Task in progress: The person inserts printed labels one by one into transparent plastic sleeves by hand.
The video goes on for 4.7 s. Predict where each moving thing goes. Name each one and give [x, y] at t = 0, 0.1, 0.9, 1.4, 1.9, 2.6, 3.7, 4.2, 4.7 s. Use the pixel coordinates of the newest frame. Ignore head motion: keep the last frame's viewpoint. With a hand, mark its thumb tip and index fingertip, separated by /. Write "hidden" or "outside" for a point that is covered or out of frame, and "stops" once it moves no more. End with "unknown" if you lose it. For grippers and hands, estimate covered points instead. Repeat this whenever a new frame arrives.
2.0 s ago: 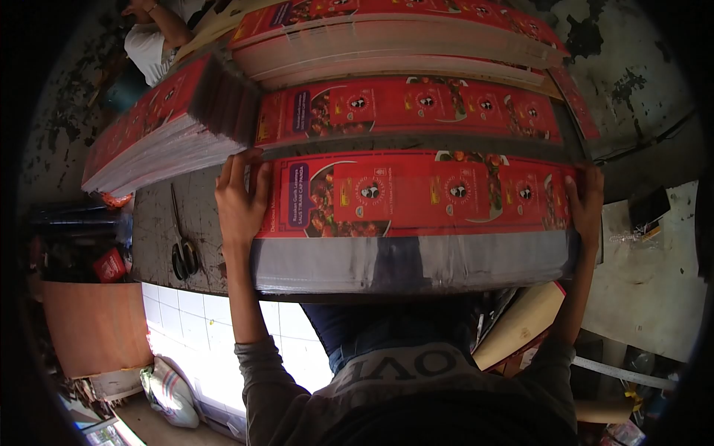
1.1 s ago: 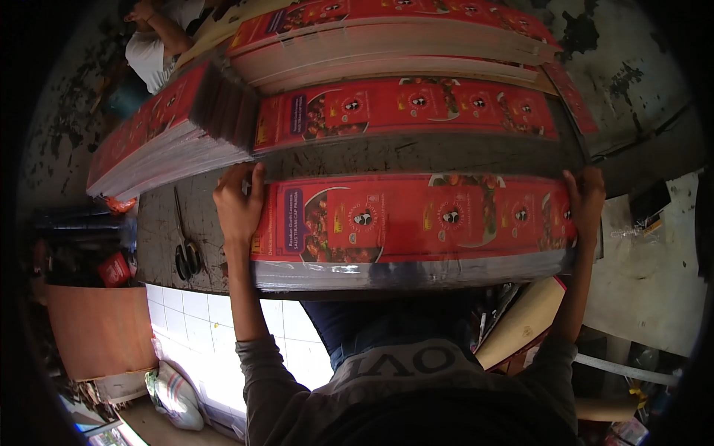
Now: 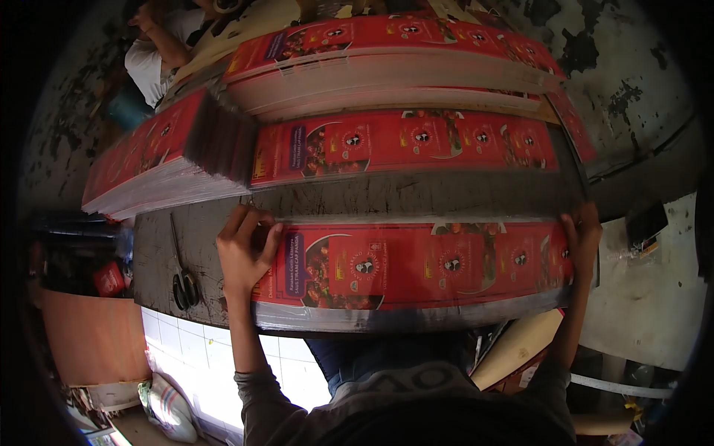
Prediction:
left hand: [277, 224]/[269, 223] [275, 225]/[269, 223] [291, 227]/[275, 218] [283, 227]/[268, 224] [281, 228]/[267, 225] [283, 224]/[272, 221] [270, 231]/[259, 226] [372, 294]/[355, 237] [302, 264]/[276, 226]
right hand: [563, 215]/[575, 218] [563, 213]/[575, 218] [562, 213]/[576, 221] [564, 211]/[576, 222] [565, 219]/[576, 226] [566, 205]/[573, 213] [565, 206]/[572, 208] [404, 312]/[421, 246] [529, 252]/[542, 218]

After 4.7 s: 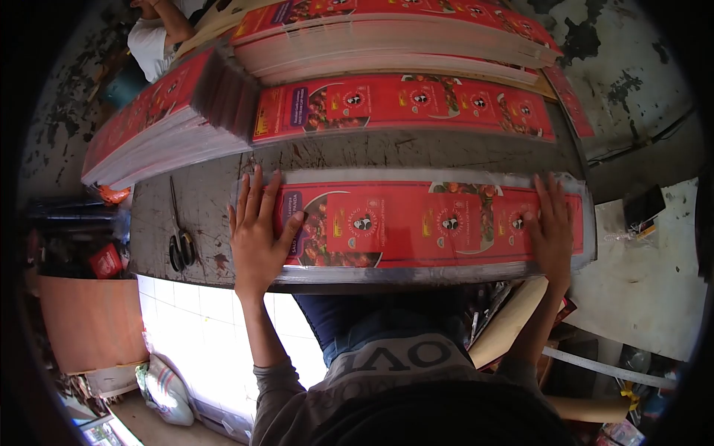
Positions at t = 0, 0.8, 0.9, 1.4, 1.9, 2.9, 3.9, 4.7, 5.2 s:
red printed label: [415, 225] [415, 223] [415, 223] [415, 262] [427, 249] [409, 101] [401, 100] [394, 96] [394, 96]
transparent plastic sleeve: [415, 227] [415, 227] [415, 226] [415, 264] [427, 249] [409, 104] [401, 102] [394, 98] [394, 98]
left hand: [300, 213]/[276, 175] [240, 243]/[234, 238] [239, 246]/[236, 238] [228, 315]/[222, 263] [217, 284]/[226, 244] [254, 117]/[257, 109] [350, 171]/[335, 138] [349, 169]/[336, 144] [346, 168]/[332, 144]
right hand: [528, 212]/[539, 179] [589, 228]/[589, 225] [589, 224]/[585, 223] [599, 242]/[601, 227] [620, 261]/[624, 233] [556, 115]/[556, 117] [546, 117]/[549, 117] [578, 86]/[583, 75] [448, 24]/[455, 3]

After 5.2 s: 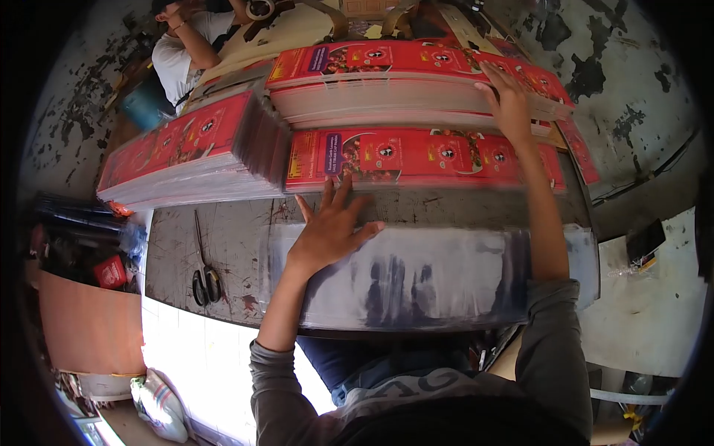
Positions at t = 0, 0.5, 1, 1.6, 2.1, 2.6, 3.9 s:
red printed label: [417, 57] [423, 58] [441, 117] [455, 266] [457, 250] [377, 232] [415, 216]
left hand: [381, 226]/[365, 199] [382, 226]/[363, 199] [380, 223]/[363, 194] [375, 226]/[365, 192] [331, 272]/[315, 244] [323, 266]/[311, 248] [254, 249]/[255, 239]
right hand: [477, 84]/[484, 63] [485, 91]/[487, 79] [539, 192]/[534, 170] [512, 280]/[528, 230] [514, 260]/[541, 224] [450, 239]/[495, 188] [498, 219]/[518, 200]

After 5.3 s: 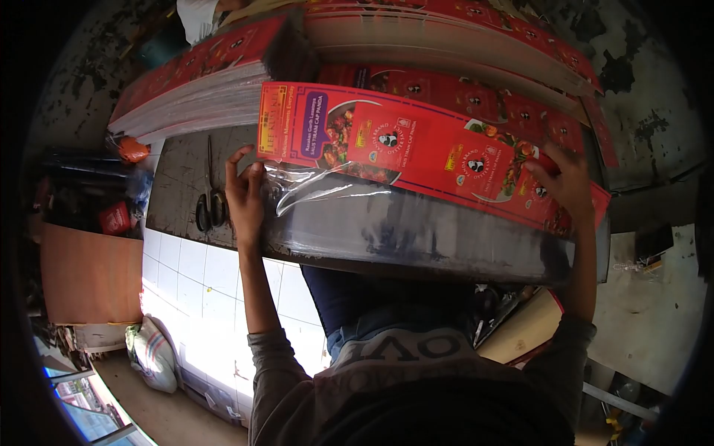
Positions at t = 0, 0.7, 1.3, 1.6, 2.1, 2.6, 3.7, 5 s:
red printed label: [442, 153] [442, 153] [443, 153] [442, 157] [436, 169] [437, 168] [437, 169] [437, 180]
transparent plastic sleeve: [430, 221] [425, 225] [421, 230] [419, 231] [423, 230] [443, 210] [440, 213] [437, 222]
left hand: [256, 163]/[250, 147] [257, 168]/[246, 155] [258, 166]/[246, 152] [251, 168]/[241, 153] [260, 162]/[268, 159] [320, 160]/[316, 129] [318, 164]/[311, 122] [285, 140]/[286, 130]
right hand: [525, 165]/[545, 156] [522, 166]/[540, 155] [525, 167]/[546, 156] [524, 168]/[542, 155] [515, 173]/[527, 158] [570, 222]/[578, 197] [564, 216]/[579, 191] [573, 202]/[586, 184]

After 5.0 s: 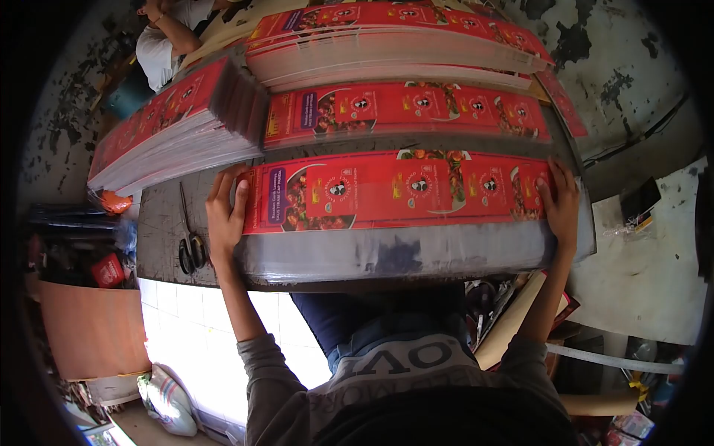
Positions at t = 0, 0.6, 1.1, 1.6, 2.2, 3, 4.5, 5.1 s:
red printed label: [390, 190] [391, 195] [390, 201] [392, 201] [392, 205] [393, 225] [392, 224] [390, 234]
transparent plastic sleeve: [396, 231] [397, 228] [395, 226] [395, 221] [394, 216] [393, 228] [392, 225] [390, 235]
left hand: [243, 179]/[244, 168] [240, 177]/[244, 170] [239, 178]/[240, 172] [246, 178]/[244, 166] [258, 180]/[254, 174] [253, 182]/[247, 186] [250, 186]/[240, 191] unknown
right hand: [541, 181]/[551, 159] [542, 177]/[552, 162] [542, 178]/[554, 168] [539, 177]/[552, 165] [539, 176]/[550, 170] [539, 180]/[550, 183] stops

